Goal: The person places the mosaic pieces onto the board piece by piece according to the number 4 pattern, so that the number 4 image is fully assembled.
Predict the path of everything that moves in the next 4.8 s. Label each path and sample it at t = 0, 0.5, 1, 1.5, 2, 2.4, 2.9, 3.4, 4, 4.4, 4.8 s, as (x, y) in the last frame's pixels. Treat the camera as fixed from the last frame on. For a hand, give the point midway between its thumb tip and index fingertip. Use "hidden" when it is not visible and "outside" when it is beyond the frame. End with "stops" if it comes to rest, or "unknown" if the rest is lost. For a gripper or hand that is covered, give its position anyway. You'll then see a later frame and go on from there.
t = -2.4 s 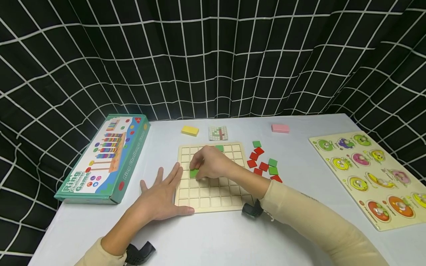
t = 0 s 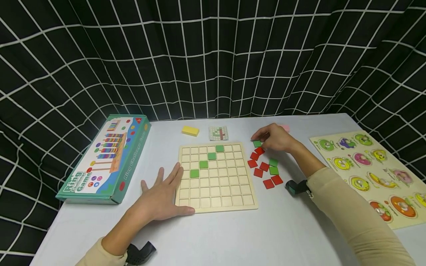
green square tile: (258, 144) (258, 144) (258, 142) (254, 143) (248, 146) (242, 150) (233, 156) (223, 161) (212, 169) (205, 173) (199, 177)
right hand: (262, 143) (262, 143) (262, 143) (258, 142) (252, 146) (247, 150) (238, 157) (230, 161) (219, 169) (212, 174) (205, 178)

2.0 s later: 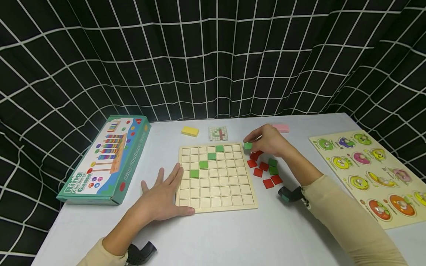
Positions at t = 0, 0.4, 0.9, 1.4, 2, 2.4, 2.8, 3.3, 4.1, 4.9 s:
green square tile: (248, 146) (241, 150) (233, 156) (223, 161) (213, 168) (205, 173) (200, 177) (195, 180) stops
right hand: (252, 146) (246, 150) (238, 157) (230, 161) (219, 169) (212, 174) (205, 178) (201, 182) (200, 184) (216, 172)

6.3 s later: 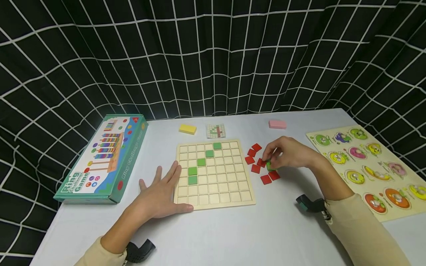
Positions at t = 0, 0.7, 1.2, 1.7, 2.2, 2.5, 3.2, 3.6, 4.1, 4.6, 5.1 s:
light green square tile: (270, 166) (271, 167) (272, 167) (276, 166) (275, 166) (275, 166) (275, 164) (275, 164) (272, 163) (261, 162) (245, 162)
right hand: (271, 165) (274, 167) (275, 167) (279, 168) (278, 168) (278, 168) (277, 166) (277, 167) (274, 165) (264, 164) (248, 163)

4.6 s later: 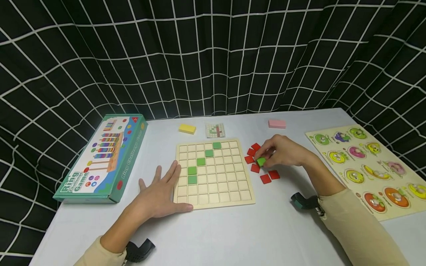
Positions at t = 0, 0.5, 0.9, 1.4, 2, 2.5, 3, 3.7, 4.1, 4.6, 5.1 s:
light green square tile: (261, 161) (245, 161) (233, 164) (219, 168) (206, 174) (203, 177) stops
right hand: (263, 163) (248, 163) (236, 165) (223, 170) (210, 177) (206, 179) (205, 180) (207, 179) (214, 170) (234, 156) (255, 149)

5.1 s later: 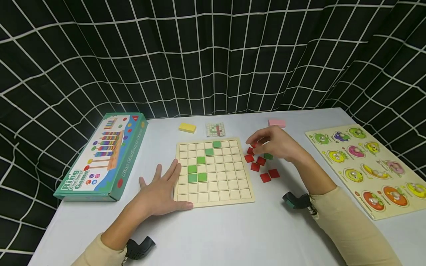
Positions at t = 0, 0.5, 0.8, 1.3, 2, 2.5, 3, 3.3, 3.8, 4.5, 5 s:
green square tile: (268, 156) (268, 156) (268, 156) (268, 155) (268, 155) (268, 154) (268, 154) (266, 153) (261, 155) (246, 159) (235, 163)
right hand: (255, 148) (266, 146) (270, 148) (270, 152) (270, 156) (271, 155) (270, 154) (269, 153) (264, 155) (251, 161) (240, 165)

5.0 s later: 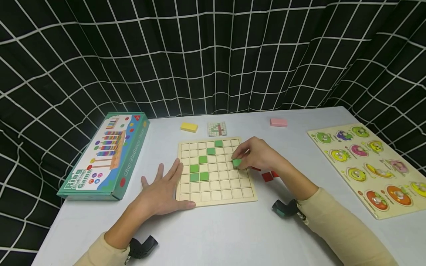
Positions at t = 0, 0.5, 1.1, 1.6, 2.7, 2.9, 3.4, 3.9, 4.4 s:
green square tile: (237, 163) (226, 168) (217, 172) (215, 174) stops
right hand: (242, 165) (231, 170) (222, 174) (220, 176) (218, 176) (218, 172) (232, 151) (249, 140) (258, 141)

